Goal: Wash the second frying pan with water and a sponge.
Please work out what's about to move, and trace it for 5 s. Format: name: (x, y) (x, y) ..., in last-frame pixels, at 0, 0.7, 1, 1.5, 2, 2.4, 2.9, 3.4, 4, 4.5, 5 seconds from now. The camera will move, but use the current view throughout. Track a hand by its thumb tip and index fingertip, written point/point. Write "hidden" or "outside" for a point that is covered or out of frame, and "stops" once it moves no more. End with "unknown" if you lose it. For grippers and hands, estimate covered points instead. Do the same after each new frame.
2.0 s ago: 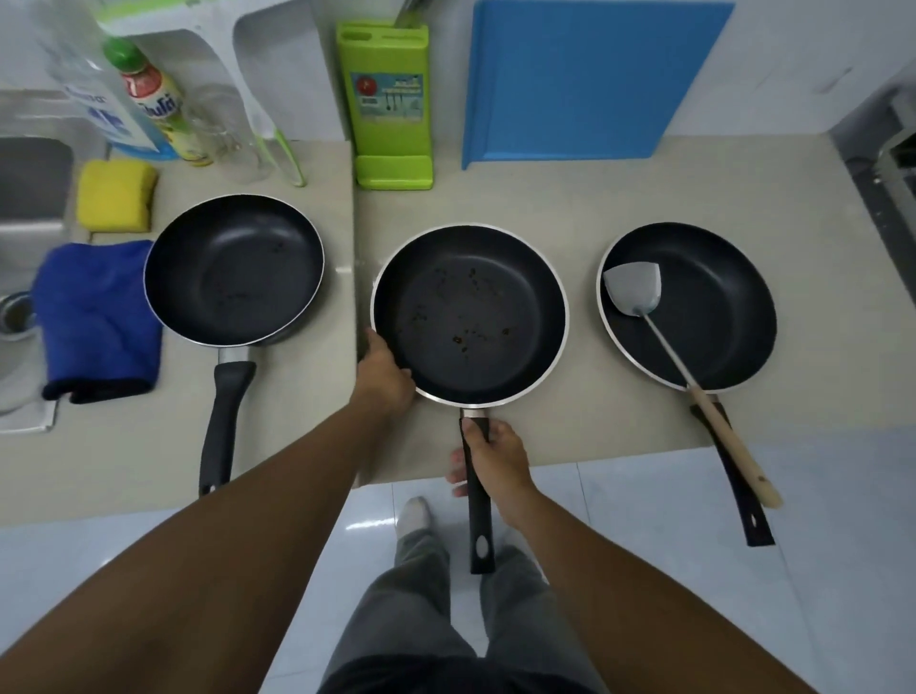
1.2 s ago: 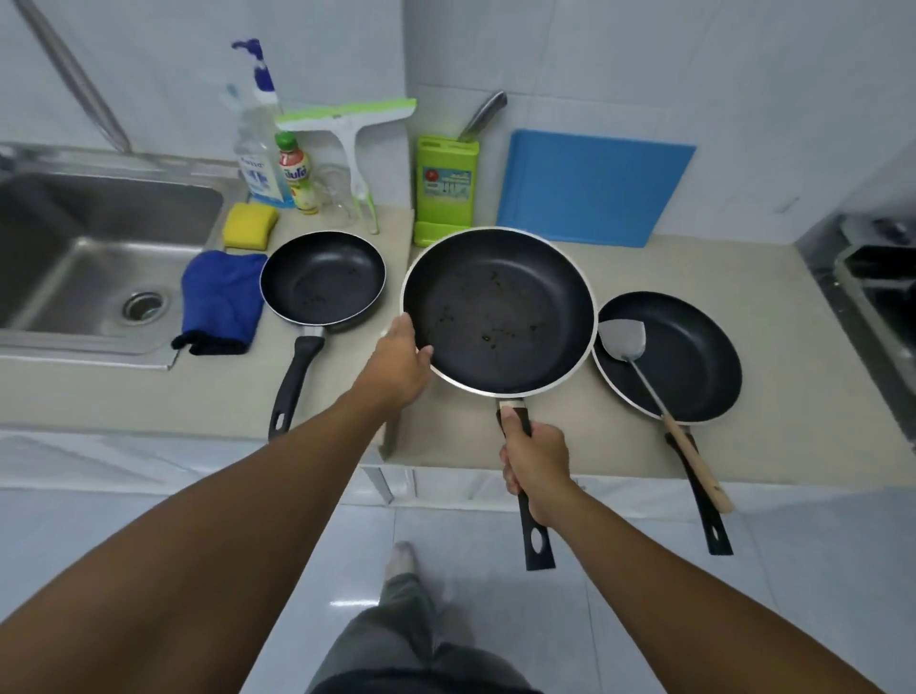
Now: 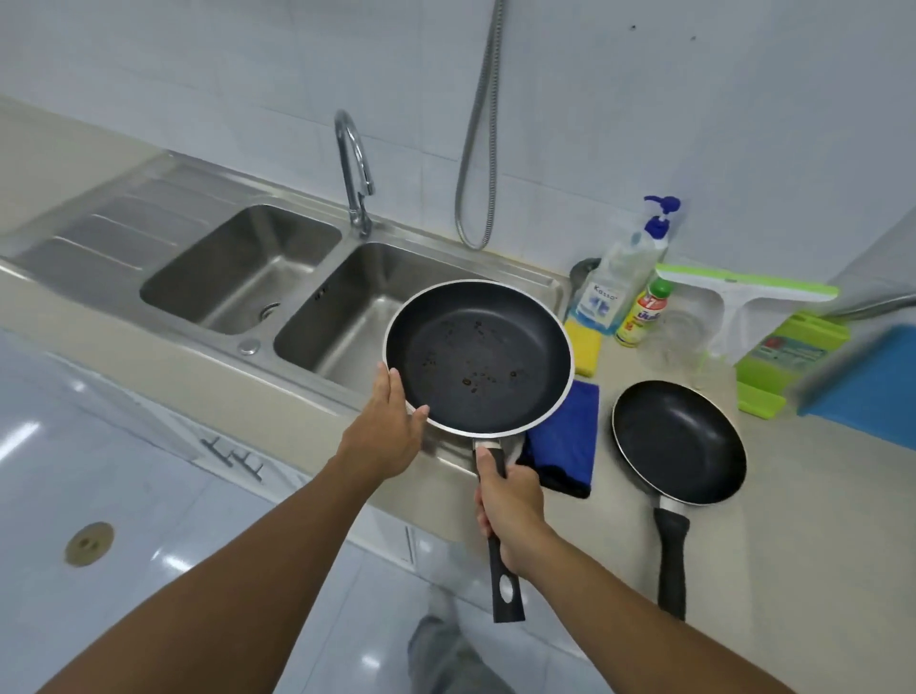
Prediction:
large black frying pan: (478, 358) (418, 284) (399, 272) (392, 268) (394, 264) (395, 266) (381, 262) (390, 269) stops
yellow sponge: (582, 346) (582, 346) (582, 346) (582, 346) (582, 346) (582, 346) (582, 346) (582, 346) (573, 332) (428, 221) (365, 186)
chrome faucet handle: (361, 222) (361, 222) (364, 223) (361, 221) (353, 214) (348, 207) (348, 207) (348, 207) (348, 207) (348, 207) (338, 202)
left hand: (424, 404)/(390, 368) (351, 250)/(346, 235) (342, 217)/(352, 188) (340, 216)/(353, 200) (329, 219)/(346, 198) (343, 270)/(329, 295) (383, 316)/(398, 334) (387, 319)/(379, 335) (386, 318)/(375, 336) (373, 311)/(367, 331) (365, 308)/(358, 326)
right hand: (484, 447)/(477, 480) (416, 353)/(408, 383) (387, 336)/(377, 360) (380, 330)/(370, 351) (385, 325)/(375, 348) (387, 337)/(377, 352) (369, 325)/(362, 350) (509, 368)/(536, 356) (539, 333)/(568, 329) (425, 233)/(423, 206) (367, 211)/(340, 201)

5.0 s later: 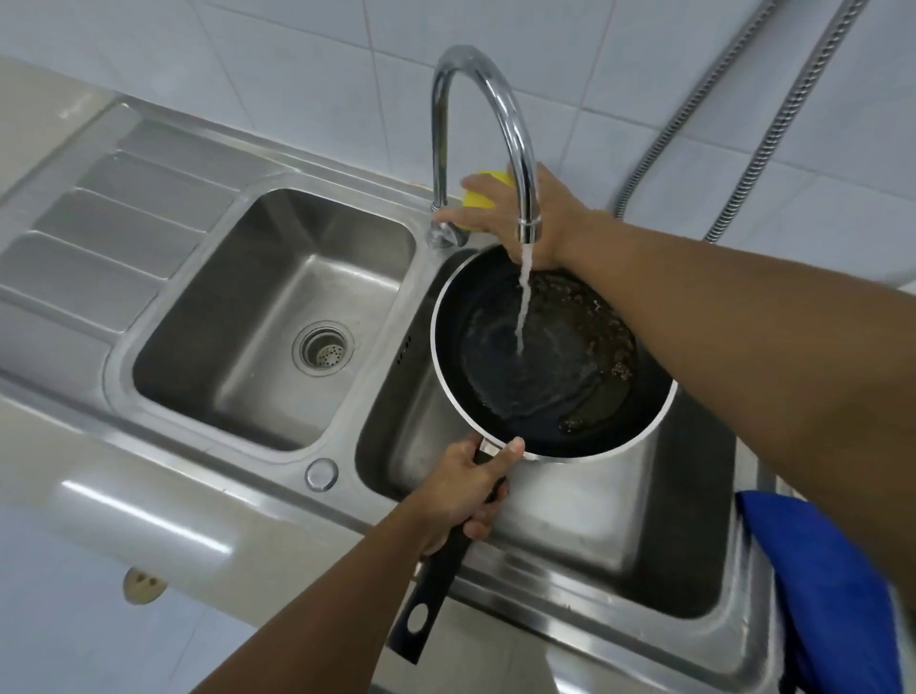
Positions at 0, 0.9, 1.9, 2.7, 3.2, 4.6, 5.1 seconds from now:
large black frying pan: (551, 351) (548, 353) (546, 334) (534, 342) (574, 354) (576, 360) (585, 370)
yellow sponge: (487, 190) (550, 419) (566, 378) (577, 387) (492, 322) (497, 302) (487, 337)
left hand: (524, 440)/(508, 461) (512, 488)/(500, 482) (511, 470)/(500, 453) (498, 471)/(487, 454) (514, 489)/(510, 475) (510, 495)/(512, 470) (515, 504)/(516, 480)
right hand: (492, 237)/(442, 218) (557, 447)/(555, 440) (562, 402)/(571, 398) (586, 408)/(584, 401) (477, 314)/(476, 303) (495, 296)/(501, 279) (509, 357)/(504, 346)

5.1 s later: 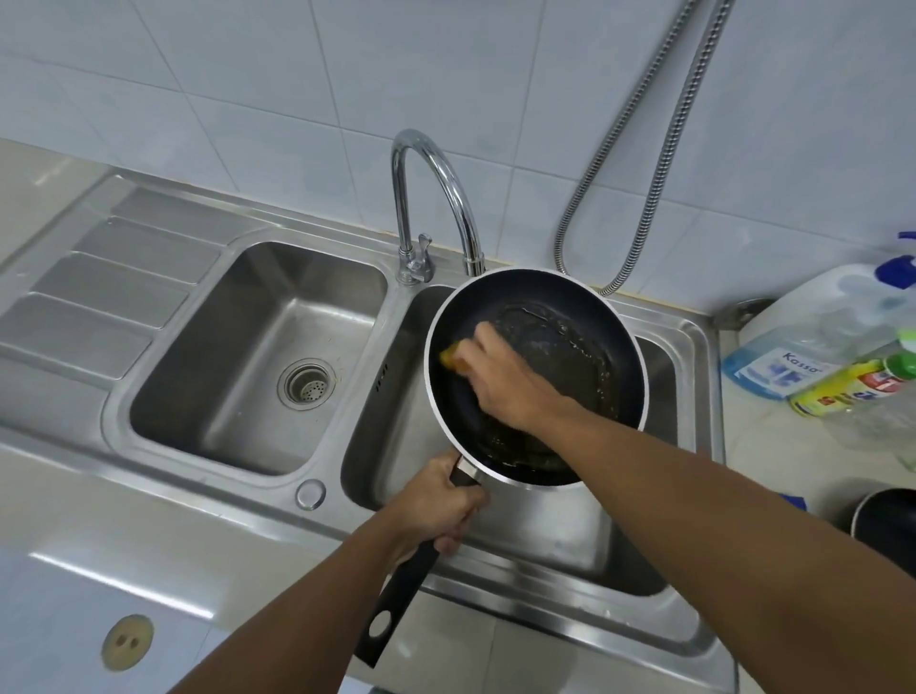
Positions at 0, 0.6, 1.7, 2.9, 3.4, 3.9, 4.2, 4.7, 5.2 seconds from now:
large black frying pan: (535, 378) (525, 378) (532, 391) (488, 356) (499, 356) (497, 352) (506, 360) stops
yellow sponge: (452, 356) (513, 376) (760, 436) stops
left hand: (484, 499)/(484, 479) (492, 507)/(484, 486) (526, 496)/(517, 498) (465, 452)/(462, 453) (473, 452)/(466, 452) (471, 450)/(468, 440) (478, 458)/(475, 445) (465, 447)/(458, 443) (467, 456)/(464, 443)
right hand: (472, 373)/(467, 363) (511, 370)/(519, 397) (648, 380)/(634, 357) (463, 271)/(421, 253) (469, 400)/(447, 361) (487, 421)/(475, 375) (517, 365)/(542, 335) (445, 401)/(426, 356) (505, 379)/(534, 349)

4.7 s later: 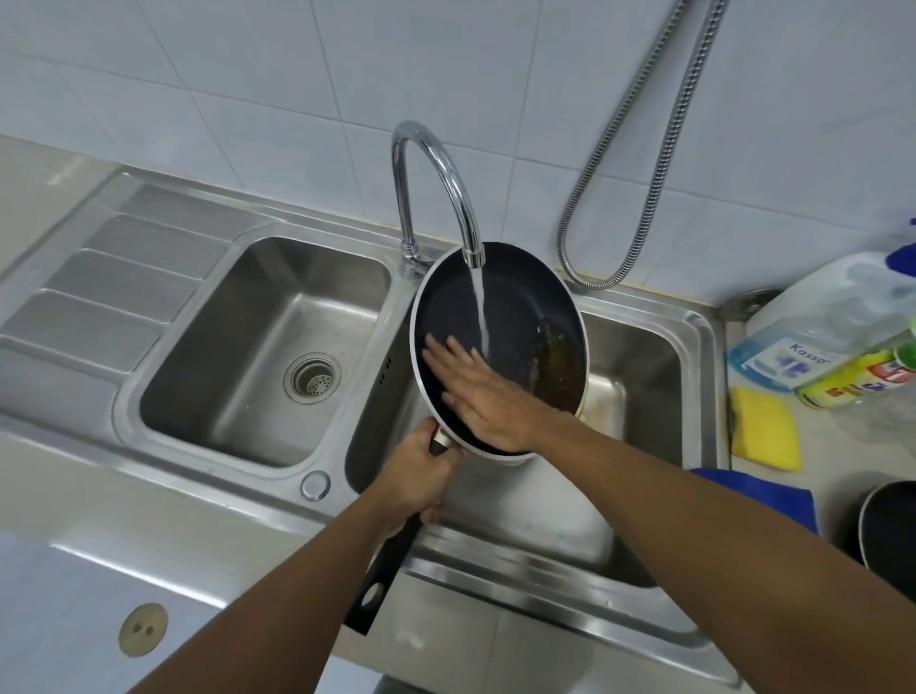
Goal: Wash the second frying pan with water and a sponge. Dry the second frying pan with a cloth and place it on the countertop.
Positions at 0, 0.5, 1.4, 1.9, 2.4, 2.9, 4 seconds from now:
large black frying pan: (499, 351) (503, 354) (504, 354) (488, 345) (465, 348) (474, 369) (515, 370)
left hand: (467, 439)/(460, 434) (469, 448)/(466, 435) (469, 448)/(467, 441) (453, 438)/(451, 424) (435, 441)/(432, 423) (447, 457)/(441, 449) (441, 467)/(442, 450)
right hand: (447, 393)/(428, 349) (507, 372)/(537, 342) (461, 322)/(478, 281) (517, 407)/(508, 367) (496, 407)/(483, 382) (471, 282)/(405, 253) (583, 469)/(562, 409)

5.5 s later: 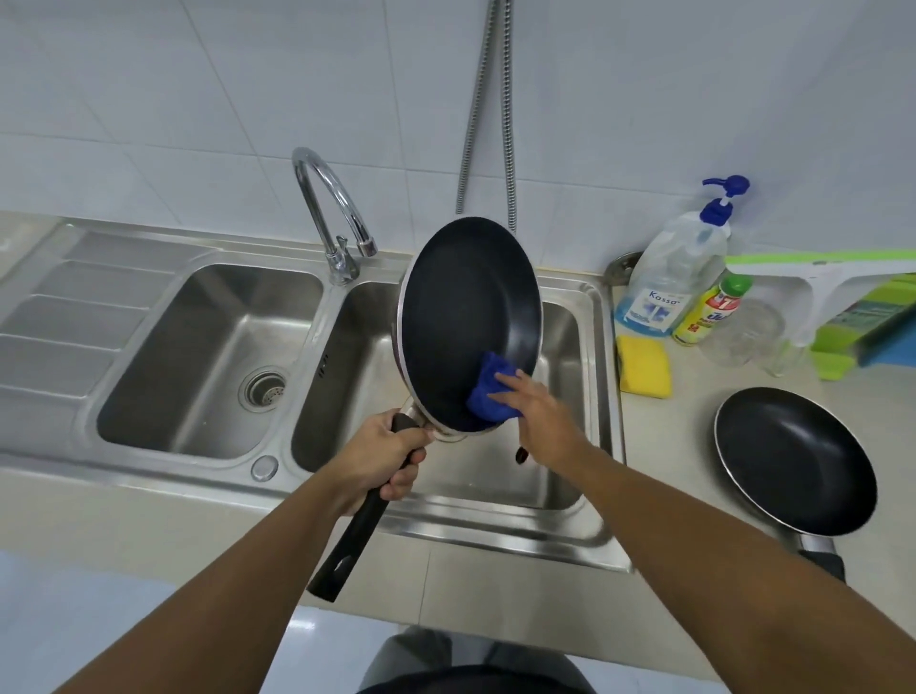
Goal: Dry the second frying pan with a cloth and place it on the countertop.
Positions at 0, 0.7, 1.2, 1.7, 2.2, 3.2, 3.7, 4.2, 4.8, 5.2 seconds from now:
large black frying pan: (469, 325) (467, 312) (493, 334) (528, 295) (526, 263) (503, 279) (524, 296) (492, 314) (530, 346) (566, 355)
blue cloth: (492, 389) (471, 366) (458, 321) (526, 249) (482, 234) (549, 336) (470, 241) (572, 365) (666, 490) (669, 500)
left hand: (433, 435)/(420, 442) (429, 430)/(428, 422) (449, 431)/(443, 432) (447, 403)/(449, 391) (461, 385)/(461, 372) (446, 401)/(428, 399) (458, 418)/(455, 405) (428, 425)/(415, 420) (512, 464)/(512, 456) (558, 497)/(557, 482)
right hand: (531, 419)/(495, 394) (484, 398)/(464, 356) (428, 345)/(436, 314) (487, 240)/(520, 198) (460, 260)/(460, 203) (564, 357)/(533, 327) (461, 263)/(466, 222) (595, 390)/(560, 355) (627, 470)/(658, 434) (677, 381)/(646, 371)

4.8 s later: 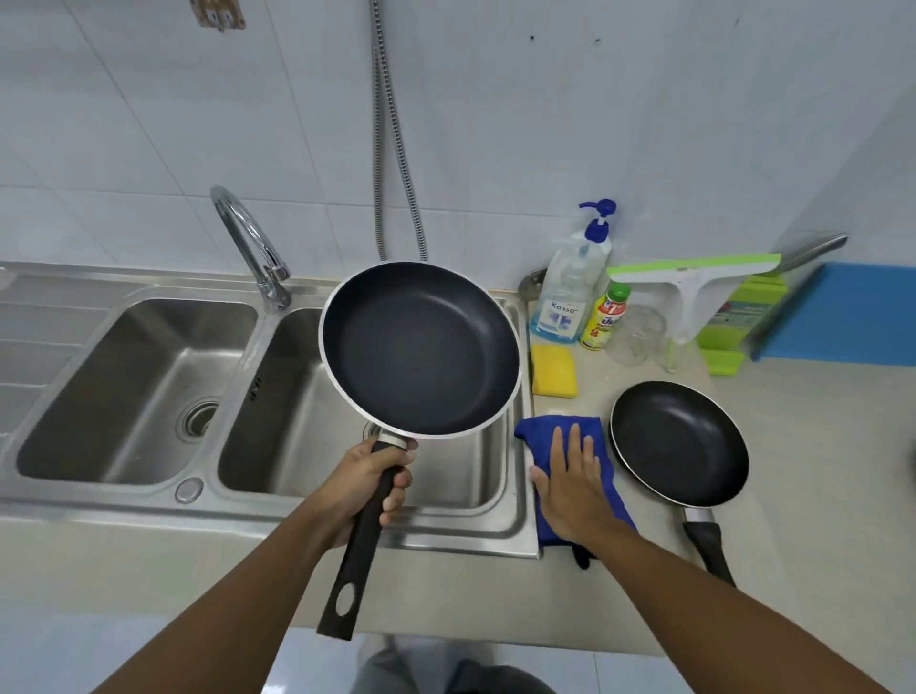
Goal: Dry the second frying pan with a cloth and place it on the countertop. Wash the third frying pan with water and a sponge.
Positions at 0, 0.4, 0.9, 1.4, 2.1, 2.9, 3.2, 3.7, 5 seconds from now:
large black frying pan: (421, 349) (450, 352) (563, 391) (816, 465) (865, 500) (828, 506) (831, 508) (860, 512) (860, 512)
small black frying pan: (678, 444) (678, 444) (678, 444) (678, 444) (678, 444) (678, 444) (678, 444) (678, 444) (616, 392)
left hand: (413, 459)/(413, 452) (448, 483)/(450, 470) (560, 546)/(550, 543) (851, 638)/(819, 634) outside/(895, 631) (898, 635)/(871, 627) (872, 631)/(864, 628) (771, 535)/(745, 509) (638, 488)/(647, 517)
right hand: (536, 464)/(564, 429) (558, 374)/(541, 370) (684, 420)/(650, 416) outside outside outside outside (869, 492)/(837, 465) (702, 421)/(686, 389)

